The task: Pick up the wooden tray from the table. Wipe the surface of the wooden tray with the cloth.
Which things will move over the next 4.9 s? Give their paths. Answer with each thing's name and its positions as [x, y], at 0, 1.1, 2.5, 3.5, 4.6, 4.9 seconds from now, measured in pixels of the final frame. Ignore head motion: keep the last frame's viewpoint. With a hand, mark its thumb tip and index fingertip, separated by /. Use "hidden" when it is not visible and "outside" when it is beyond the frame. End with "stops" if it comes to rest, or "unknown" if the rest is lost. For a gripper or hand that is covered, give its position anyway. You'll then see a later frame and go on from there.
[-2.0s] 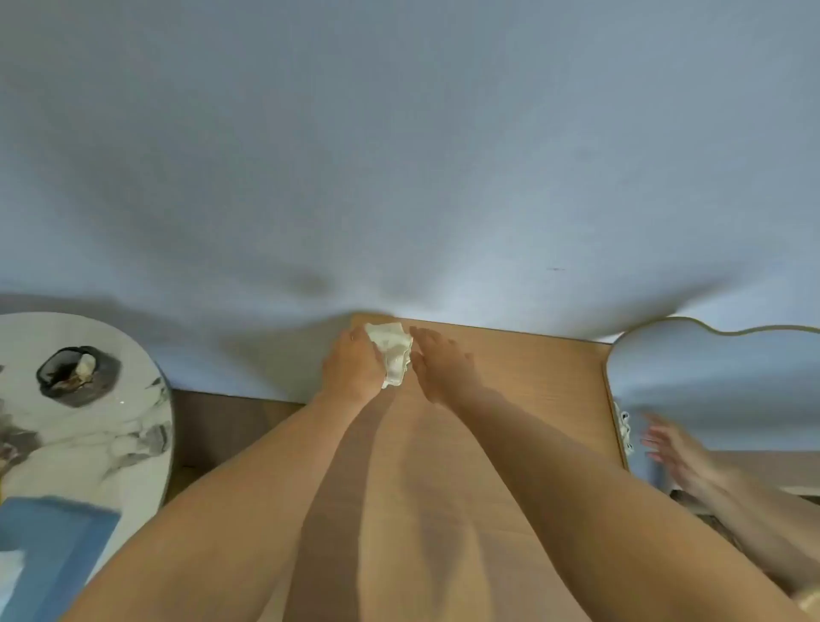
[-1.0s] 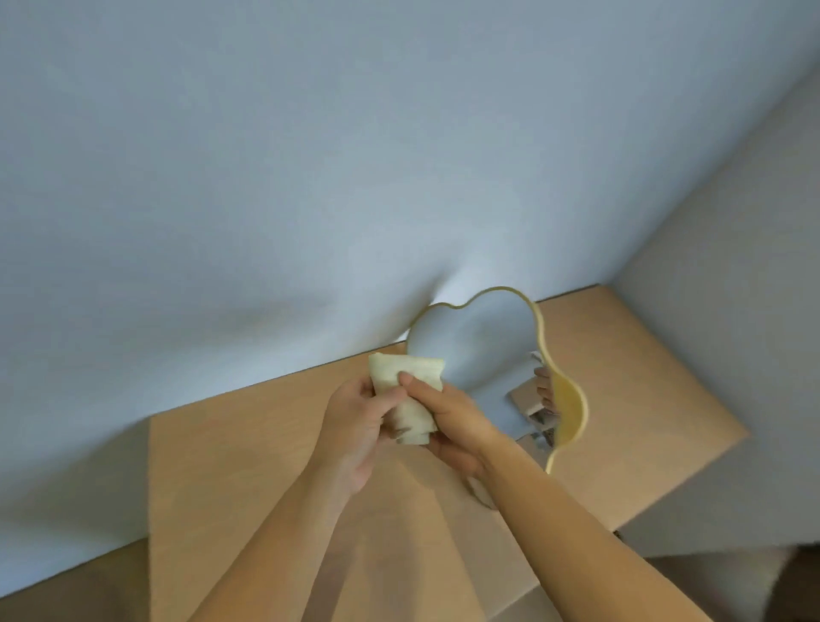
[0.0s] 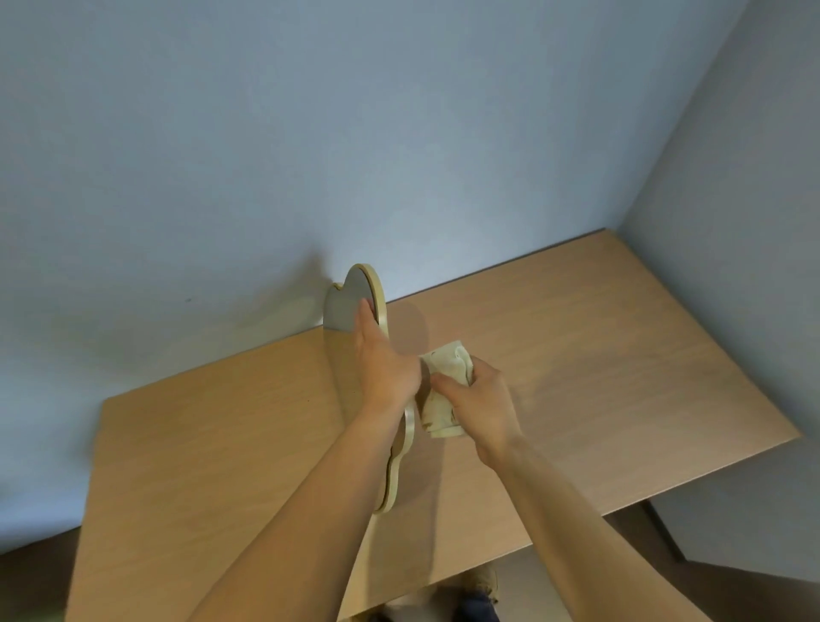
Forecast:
folded off-white cloth: [443, 385] [212, 472] [389, 450] [163, 446] [205, 371] [304, 340]
cloud-shaped wooden tray with mirror face: [369, 385] [274, 420] [287, 429] [283, 427] [283, 447] [288, 446]
left hand: [403, 361]/[360, 300] [208, 450]/[196, 404] [207, 463]/[203, 426] [148, 449]/[194, 428] [188, 458]/[197, 424] [197, 470]/[200, 426]
right hand: [433, 379]/[435, 374] [204, 465]/[231, 454] [377, 442]/[399, 429] [147, 444]/[179, 438] [198, 368]/[215, 371] [301, 329]/[313, 335]

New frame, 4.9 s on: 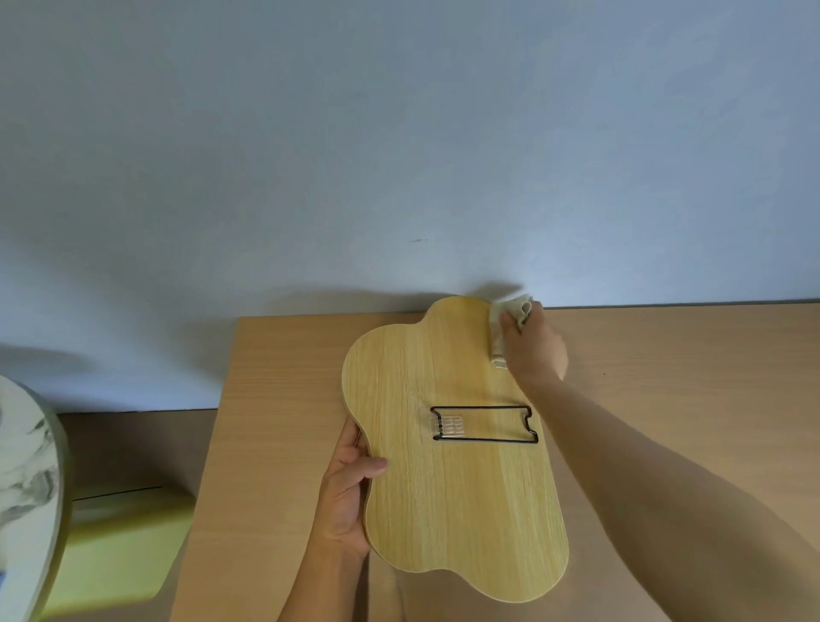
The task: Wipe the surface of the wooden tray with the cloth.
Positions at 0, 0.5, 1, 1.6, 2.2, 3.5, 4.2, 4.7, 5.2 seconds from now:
folded off-white cloth: [506, 326] [507, 325] [436, 348] [470, 347] [546, 376] [576, 407] [572, 413] [544, 424] [571, 394]
cloud-shaped wooden tray with mirror face: [454, 446] [449, 446] [440, 442] [439, 437] [439, 433] [451, 431] [453, 430] [456, 426] [488, 425]
left hand: [396, 467]/[384, 401] [397, 468]/[380, 406] [390, 465]/[379, 406] [392, 465]/[380, 403] [395, 464]/[382, 401] [418, 464]/[400, 394] [426, 464]/[404, 390] [434, 466]/[415, 391] [502, 459]/[482, 363]
right hand: [509, 313]/[519, 324] [510, 314]/[521, 324] [431, 338]/[443, 342] [468, 331]/[478, 338] [548, 368]/[556, 373] [576, 395]/[588, 398] [576, 402]/[587, 401] [549, 409]/[555, 428] [575, 370]/[548, 389]

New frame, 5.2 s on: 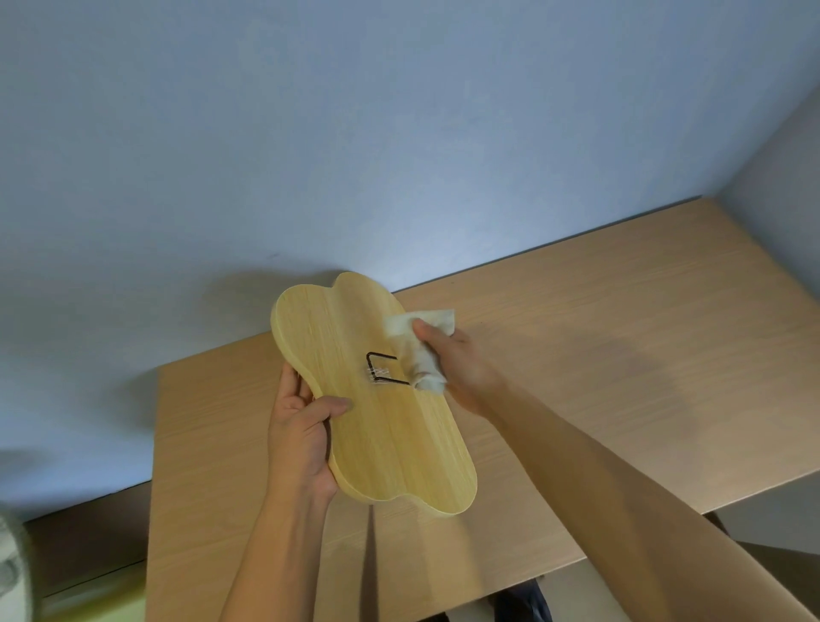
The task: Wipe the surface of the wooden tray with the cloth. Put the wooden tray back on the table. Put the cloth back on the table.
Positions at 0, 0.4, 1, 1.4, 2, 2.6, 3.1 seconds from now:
folded off-white cloth: [419, 344] [438, 324] [508, 289] [523, 292] [609, 226] [267, 307] [172, 372]
cloud-shaped wooden tray with mirror face: [373, 390] [413, 375] [471, 355] [477, 350] [483, 348] stops
left hand: [355, 407]/[324, 338] [428, 372]/[389, 290] [518, 304]/[467, 252] [535, 303]/[490, 254] [543, 225]/[530, 227] [247, 321]/[263, 323] [162, 379]/[160, 380]
right hand: [414, 324]/[402, 345] [435, 296]/[425, 314] [499, 286]/[482, 298] [510, 289]/[488, 302] [611, 178]/[579, 192] [272, 284]/[264, 283] [170, 359]/[176, 360]

